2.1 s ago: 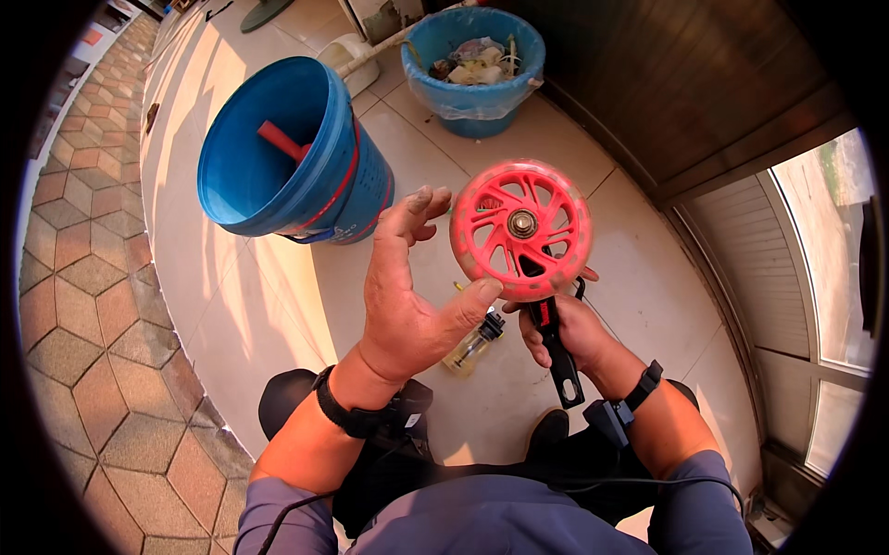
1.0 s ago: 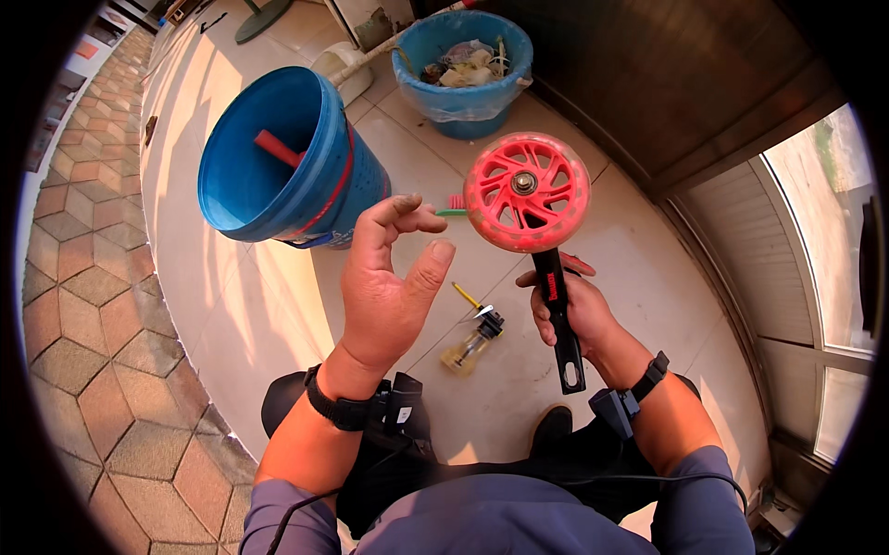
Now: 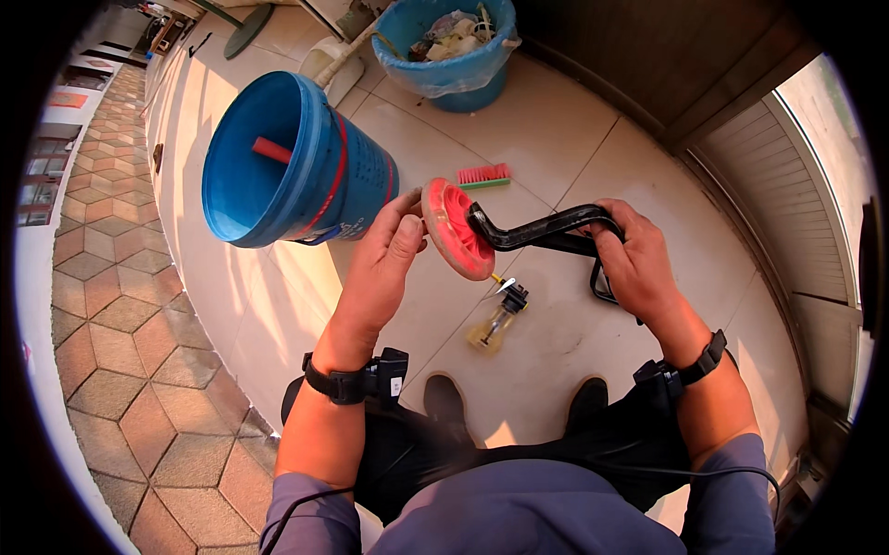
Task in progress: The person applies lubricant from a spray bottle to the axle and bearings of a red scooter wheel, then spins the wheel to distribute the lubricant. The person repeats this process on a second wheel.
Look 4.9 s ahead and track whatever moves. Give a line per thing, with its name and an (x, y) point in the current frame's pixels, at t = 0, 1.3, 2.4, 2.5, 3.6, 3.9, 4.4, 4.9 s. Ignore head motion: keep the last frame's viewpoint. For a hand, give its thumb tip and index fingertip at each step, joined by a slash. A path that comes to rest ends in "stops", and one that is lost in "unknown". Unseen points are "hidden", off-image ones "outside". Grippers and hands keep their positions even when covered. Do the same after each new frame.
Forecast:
red training wheel with black bracket: (475, 229) (481, 243) (555, 221) (559, 218) (575, 160) (561, 178) (547, 196) (544, 199)
spray bottle with yellow nozzle: (501, 314) (501, 314) (509, 295) (508, 296) (485, 350) (484, 348) (462, 336) (461, 334)
left hand: (416, 221)/(421, 190) (459, 291)/(436, 178) (521, 328)/(504, 303) (515, 328)/(500, 304) (483, 386)/(497, 288) (509, 393)/(515, 293) (508, 356)/(498, 291) (507, 352)/(500, 294)
right hand: (599, 223)/(592, 215) (613, 254)/(604, 235) (631, 263)/(642, 258) (634, 263)/(647, 259) (633, 217)/(647, 213) (624, 231)/(639, 219) (618, 245)/(629, 223) (618, 246)/(624, 224)

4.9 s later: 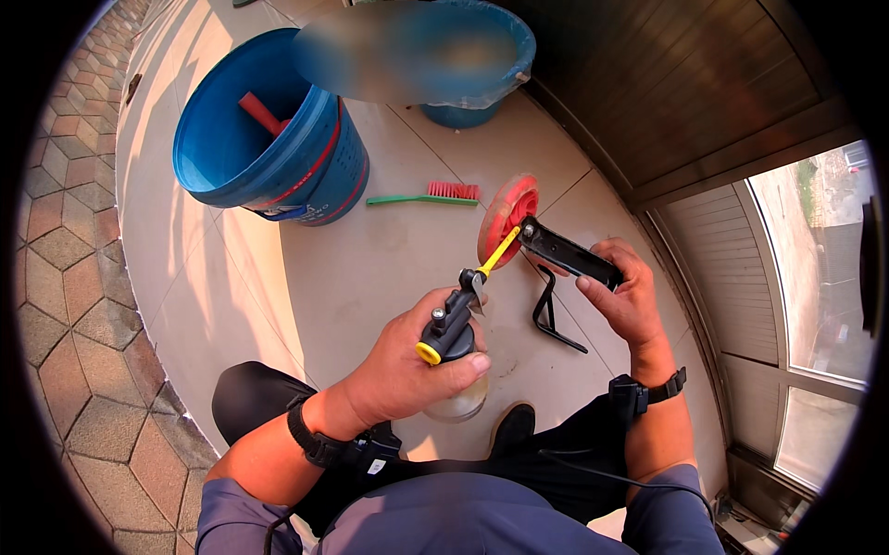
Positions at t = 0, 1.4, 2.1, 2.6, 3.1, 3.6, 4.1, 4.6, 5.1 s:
red training wheel with black bracket: (524, 228) (517, 224) (517, 221) (516, 221) (518, 217) (516, 216) (517, 215) stops
spray bottle with yellow nozzle: (451, 339) (448, 329) (449, 325) stops
left hand: (484, 363)/(479, 307) (479, 349)/(475, 302) (475, 347)/(473, 300) (479, 344)/(473, 299) (473, 338)/(471, 287) (477, 341)/(476, 293) (477, 336)/(473, 296) (472, 339)/(471, 284) (473, 344)/(473, 291)
right hand: (583, 283)/(592, 265) (578, 277)/(586, 261) (577, 276)/(585, 257) (574, 274)/(584, 257) (575, 271)/(583, 256) stops

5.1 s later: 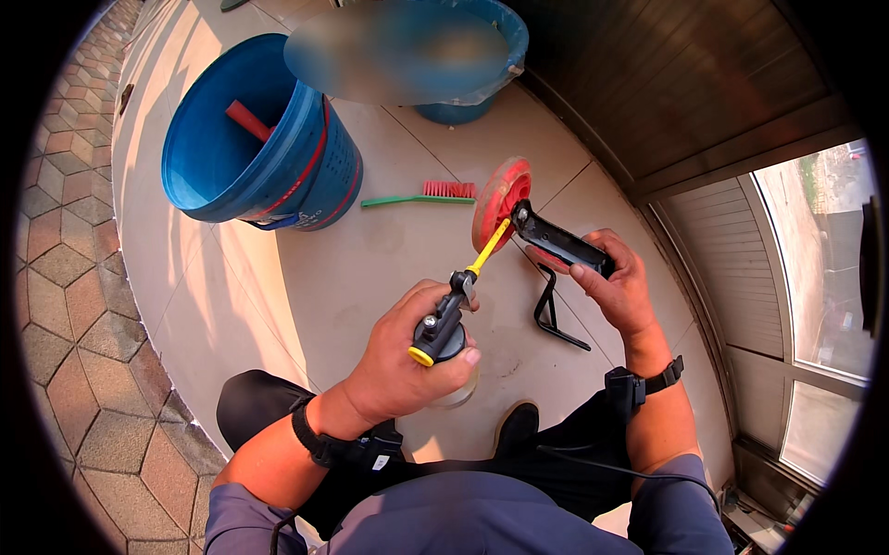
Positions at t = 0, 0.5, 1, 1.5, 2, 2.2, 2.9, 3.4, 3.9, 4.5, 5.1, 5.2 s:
red training wheel with black bracket: (517, 211) (516, 197) (531, 188) (544, 199) (547, 203) (537, 211) (540, 217) (623, 154) (575, 207) (574, 212) (567, 223) (567, 223)
spray bottle with yellow nozzle: (443, 334) (439, 334) (417, 316) (427, 292) (434, 353) (434, 353) (436, 357) (391, 318) (411, 329) (409, 326) (400, 332) (397, 334)
left hand: (469, 357)/(468, 302) (467, 358)/(468, 294) (450, 339)/(438, 274) (451, 300)/(429, 263) (464, 372)/(465, 304) (465, 370)/(466, 304) (467, 377)/(471, 310) (428, 331)/(413, 272) (440, 341)/(424, 281) (443, 339)/(421, 279) (434, 344)/(415, 278) (430, 347)/(414, 281)
right hand: (573, 271)/(581, 251) (578, 253)/(574, 257) (603, 227)/(573, 252) (618, 234)/(579, 253) (616, 237)/(572, 258) (607, 242)/(563, 264) (597, 251)/(537, 263) (662, 224)/(638, 214) (589, 249)/(601, 244) (582, 259)/(597, 250) (531, 288)/(541, 292) (533, 285)/(539, 289)

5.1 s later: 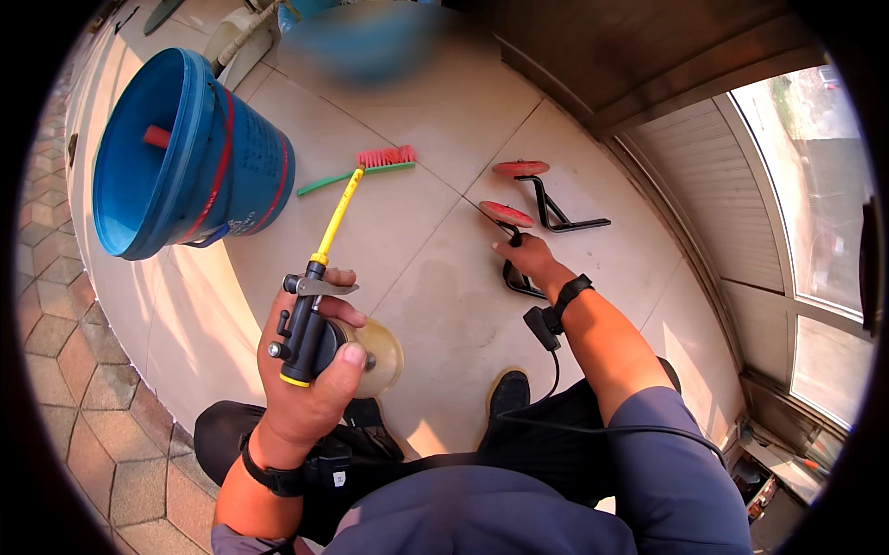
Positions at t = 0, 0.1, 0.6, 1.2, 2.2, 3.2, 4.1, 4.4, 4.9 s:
red training wheel with black bracket: (507, 218) (505, 218) (346, 234) (495, 223) (513, 233) (509, 235) (507, 223) (505, 222) (500, 228)
spray bottle with yellow nozzle: (320, 341) (318, 344) (313, 360) (342, 386) (349, 384) (361, 398) stops
left hand: (357, 350)/(329, 275) (355, 354)/(329, 278) (351, 394)/(347, 308) (373, 425)/(390, 345) (386, 419)/(396, 343) (395, 427)/(406, 349) (398, 417)/(405, 344) stops
right hand: (496, 246)/(509, 249) (498, 243)/(507, 246) (509, 217)/(511, 184) (505, 220)/(512, 187) (493, 241)/(504, 193) (485, 245)/(499, 192) (488, 240)/(496, 188) (486, 242)/(495, 187) (482, 246)/(489, 190)

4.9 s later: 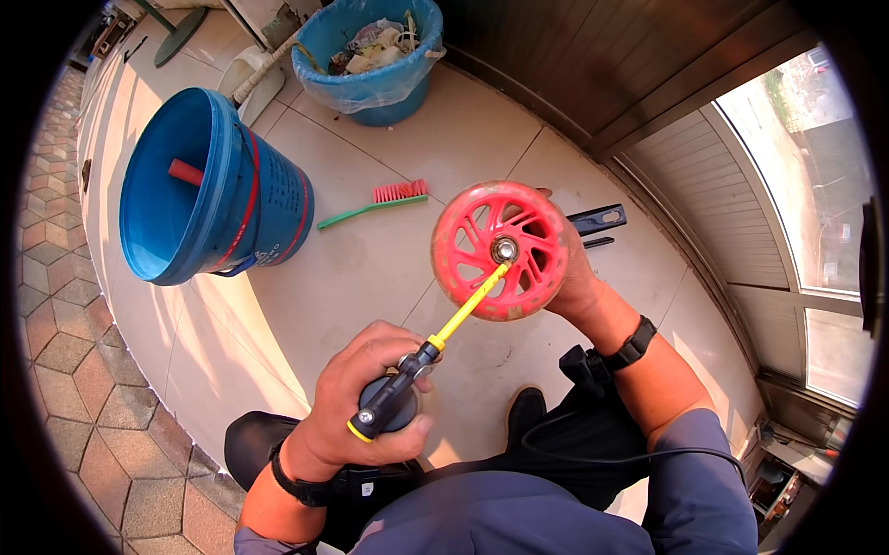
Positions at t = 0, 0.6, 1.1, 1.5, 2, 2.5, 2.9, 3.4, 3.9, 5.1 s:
red training wheel with black bracket: (503, 251) (502, 253) (500, 254) (500, 255) (498, 255) (499, 256) (499, 255) (497, 257) (499, 262) (505, 269)
left hand: (425, 424)/(427, 357) (427, 426)/(427, 361) (430, 428)/(428, 366) (430, 428)/(429, 369) (431, 427)/(426, 370) (430, 425)/(424, 375) (432, 425)/(428, 372) (422, 419)/(421, 364) stops

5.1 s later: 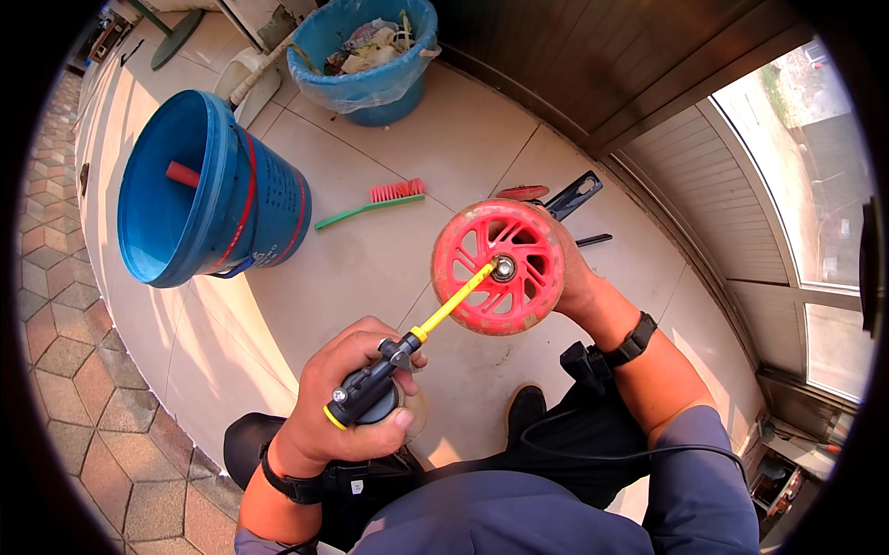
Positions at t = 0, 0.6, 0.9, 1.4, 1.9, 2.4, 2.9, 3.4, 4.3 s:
red training wheel with black bracket: (501, 266) (502, 267) (501, 268) (520, 250) (557, 244) (557, 243) (538, 236) (463, 271) (390, 241)
spray bottle with yellow nozzle: (372, 388) (373, 391) (371, 392) (359, 305) (421, 308) (395, 269) (382, 284) (398, 231) hidden
left hand: (406, 420)/(411, 361) (406, 420)/(411, 361) (404, 423)/(407, 356) (387, 319)/(363, 279) (429, 325)/(413, 292) (408, 278)/(388, 252) (391, 289)/(361, 265) (411, 272)/(422, 243) (326, 248)/(337, 207)
right hand: (490, 280)/(491, 230) (490, 281)/(492, 228) (489, 286)/(487, 231) (508, 268)/(511, 215) (539, 258)/(540, 203) (531, 264)/(544, 207) (515, 266)/(527, 195) (447, 299)/(443, 230) (466, 316)/(451, 269)

